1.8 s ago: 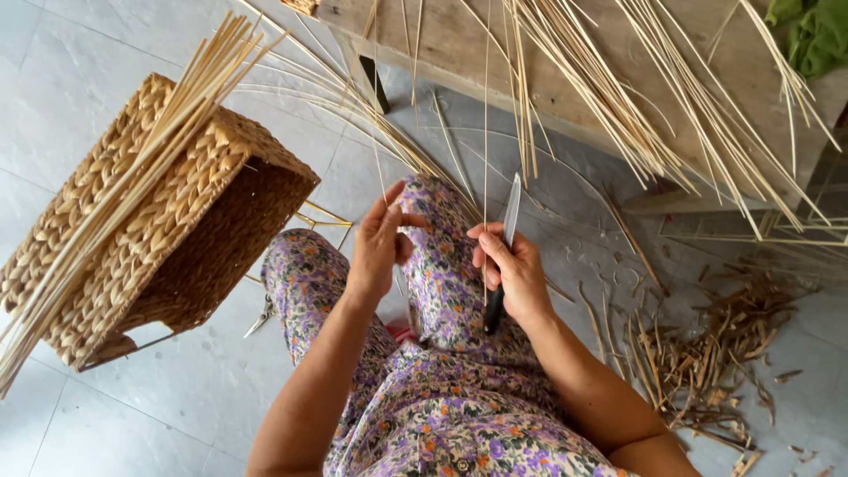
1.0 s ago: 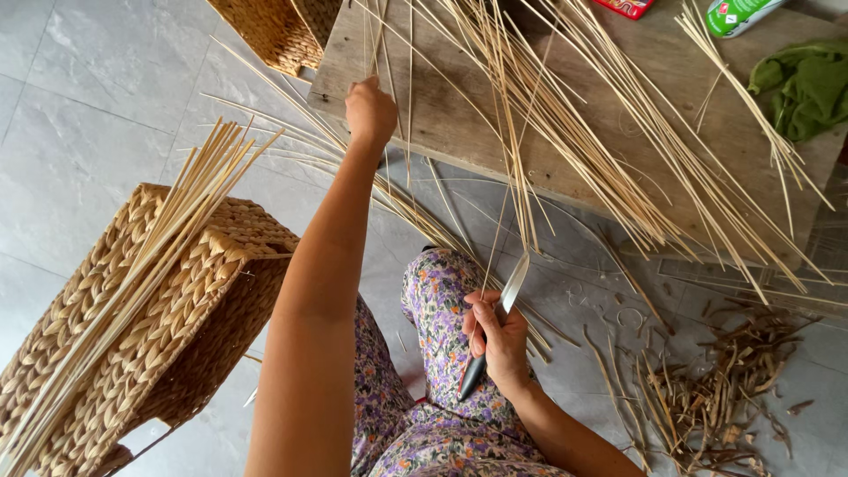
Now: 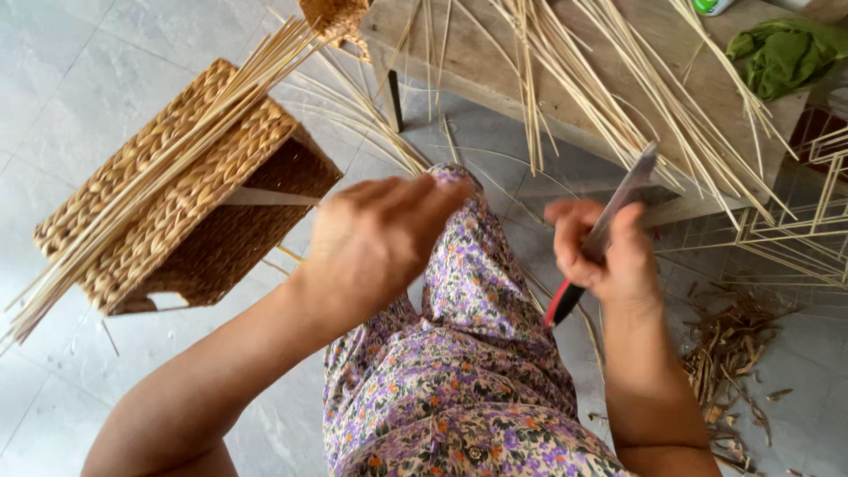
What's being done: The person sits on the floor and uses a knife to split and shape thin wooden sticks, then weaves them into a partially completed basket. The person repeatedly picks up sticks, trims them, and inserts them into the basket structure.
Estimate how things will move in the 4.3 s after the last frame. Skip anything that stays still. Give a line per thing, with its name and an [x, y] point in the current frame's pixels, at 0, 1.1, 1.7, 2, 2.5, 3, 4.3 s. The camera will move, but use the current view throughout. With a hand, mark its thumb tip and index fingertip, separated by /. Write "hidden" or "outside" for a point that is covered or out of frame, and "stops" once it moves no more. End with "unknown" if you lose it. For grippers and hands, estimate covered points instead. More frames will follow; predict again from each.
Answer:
knife with black handle: [600, 236] [440, 333] [490, 285] [546, 244] [444, 338] [492, 294] [482, 294]
thin pale wooden strip: [378, 201] [431, 283] [409, 325] [388, 329] [430, 287] [417, 312] [413, 309]
left hand: [431, 217]/[453, 196] [396, 330]/[398, 324] [375, 360]/[377, 352] [360, 357]/[364, 351] [396, 326]/[394, 322] [392, 338]/[394, 333] [393, 333]/[403, 328]
right hand: [634, 211]/[559, 218] [421, 324]/[412, 306] [478, 267]/[465, 261] [543, 204]/[530, 199] [426, 321]/[410, 300] [484, 270]/[472, 259] [469, 274]/[454, 252]

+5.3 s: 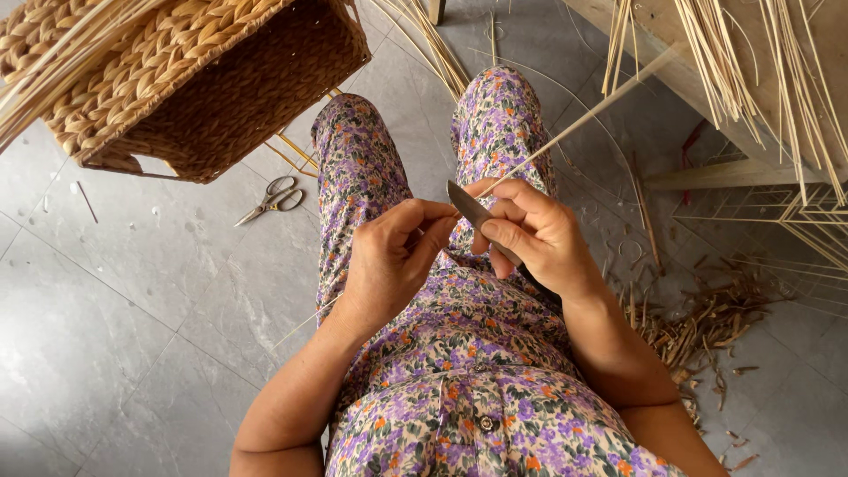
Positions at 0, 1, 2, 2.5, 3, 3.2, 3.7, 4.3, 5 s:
knife with black handle: [501, 238] [615, 191] [485, 234] [482, 243] [569, 199] [594, 192] [475, 215] [763, 133] [839, 115]
thin pale wooden strip: [480, 197] [329, 170] [559, 133] [485, 147] [488, 182] [481, 186] [285, 138] [733, 88] outside
left hand: [449, 225]/[447, 217] [323, 194]/[327, 183] [417, 210]/[430, 200] [408, 232]/[416, 221] [366, 265]/[378, 258] [355, 273]/[366, 265] [334, 170]/[334, 159] [407, 154]/[411, 144] [400, 181]/[406, 175]
right hand: [490, 226]/[475, 189] [632, 146]/[632, 110] [464, 208]/[451, 173] [465, 216]/[443, 188] [564, 161]/[553, 128] [594, 148]/[586, 114] [436, 225]/[439, 196] [726, 105]/[729, 107] [803, 107]/[812, 102]

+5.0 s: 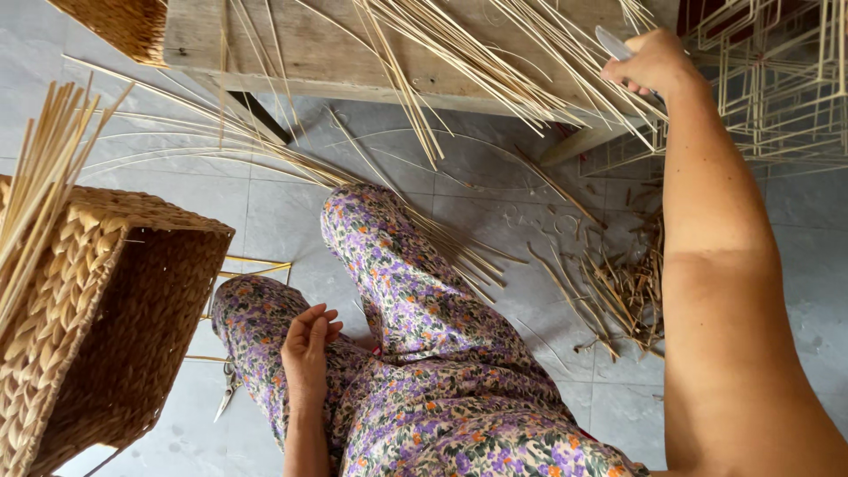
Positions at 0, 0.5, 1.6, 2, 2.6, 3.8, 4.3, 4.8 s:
knife with black handle: [631, 64] [566, 35] [473, 52] [438, 59] [472, 173] [414, 354] [394, 392] [395, 410]
thin pale wooden stick: hidden hidden [400, 56] [417, 70] [408, 123] [344, 340] [327, 433] [277, 472]
left hand: [319, 320]/[323, 308] [328, 315]/[331, 303] [323, 316]/[328, 302] [324, 315]/[329, 301] [333, 312]/[334, 297] [339, 400]/[357, 379] [345, 405]/[342, 384] [333, 392]/[320, 376]
right hand: [600, 71]/[606, 62] [553, 37]/[563, 46] [401, 67]/[410, 68] [411, 70]/[411, 70] [432, 161]/[427, 160] [383, 335]/[354, 320] [377, 387]/[332, 347] [373, 396]/[324, 354]

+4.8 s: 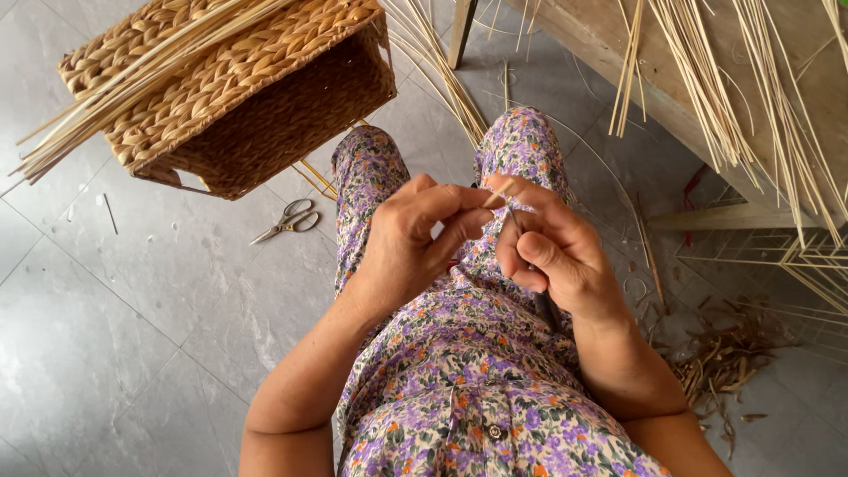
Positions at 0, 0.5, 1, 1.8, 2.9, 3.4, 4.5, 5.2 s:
knife with black handle: [533, 265] [724, 205] [513, 258] [509, 277] [511, 274] [523, 278] [496, 281] [483, 257]
thin pale wooden stick: [398, 252] [572, 173] [389, 243] [372, 260] [374, 255] [390, 253] [455, 168] [457, 122]
left hand: [485, 220]/[487, 199] [358, 233]/[364, 224] [470, 215]/[472, 190] [458, 223]/[476, 191] [463, 223]/[480, 194] [471, 228]/[480, 201] [510, 99]/[489, 18] unknown
right hand: [529, 237]/[499, 185] [810, 154]/[797, 120] [507, 225]/[476, 177] [519, 238]/[489, 190] [518, 235]/[492, 200] [528, 234]/[496, 197] [443, 211]/[427, 204] [438, 193]/[426, 189]

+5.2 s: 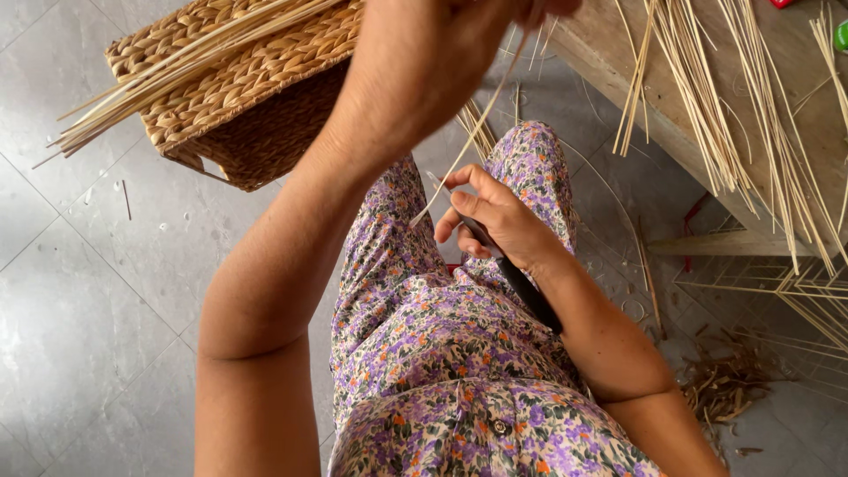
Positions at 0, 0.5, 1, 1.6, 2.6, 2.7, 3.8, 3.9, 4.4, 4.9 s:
knife with black handle: [497, 254] [500, 256] [525, 273] [538, 256] [544, 265] [551, 263] [538, 277] [547, 270] [604, 251] [539, 279]
thin pale wooden stick: [480, 122] [446, 113] [322, 182] [491, 129] [534, 190] [536, 194] [553, 196] [554, 197] [529, 228] [532, 193]
thin pale wooden strip: hidden hidden [338, 123] [480, 119] [447, 167] [443, 153] [462, 155] [468, 154] [446, 164] [440, 174]
right hand: [457, 189]/[445, 186] [464, 203]/[454, 198] [496, 202]/[481, 201] [521, 223]/[510, 186] [522, 235]/[516, 204] [529, 233]/[524, 202] [517, 247]/[500, 217] [527, 237]/[512, 222] [607, 209]/[589, 197] [518, 247]/[500, 215]

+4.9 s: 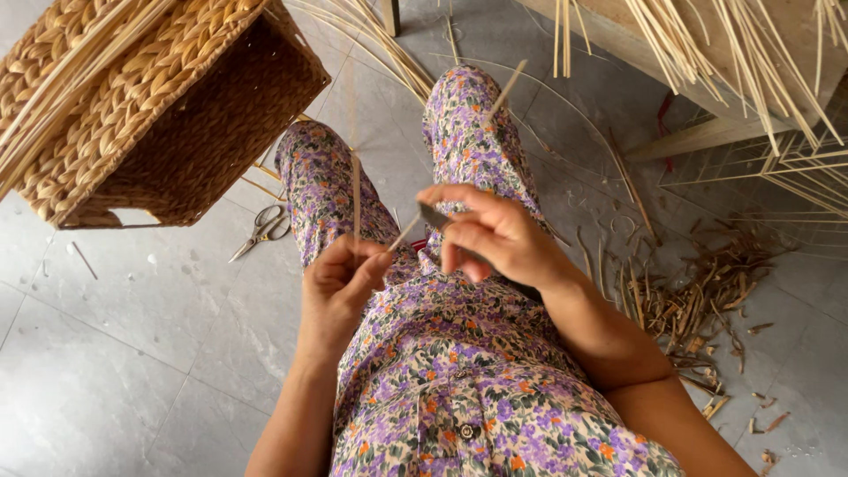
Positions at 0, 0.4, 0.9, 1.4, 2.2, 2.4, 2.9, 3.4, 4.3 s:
knife with black handle: [484, 254] [499, 235] [550, 206] [496, 229] [489, 233] [536, 202] [490, 241] [472, 232] [503, 211]
thin pale wooden stick: [457, 162] [464, 176] [422, 163] [475, 165] [487, 151] [526, 129] [533, 207] [220, 161] [444, 187]
thin pale wooden strip: [355, 166] [376, 144] [332, 142] [389, 138] [407, 134] [298, 144] [425, 172] [234, 155] [363, 220]
left hand: [383, 259]/[381, 260] [389, 268]/[386, 271] [368, 254]/[369, 257] [397, 255]/[397, 256] [390, 240]/[403, 236] [328, 226]/[341, 215] [431, 245]/[442, 213] [300, 223]/[321, 205] [364, 274]/[373, 274]
right hand: [453, 228]/[428, 196] [474, 200]/[455, 197] [544, 157]/[524, 126] [469, 194]/[455, 192] [466, 202]/[443, 178] [530, 153]/[511, 123] [496, 231]/[475, 204] [452, 222]/[427, 198] [480, 173]/[459, 156]

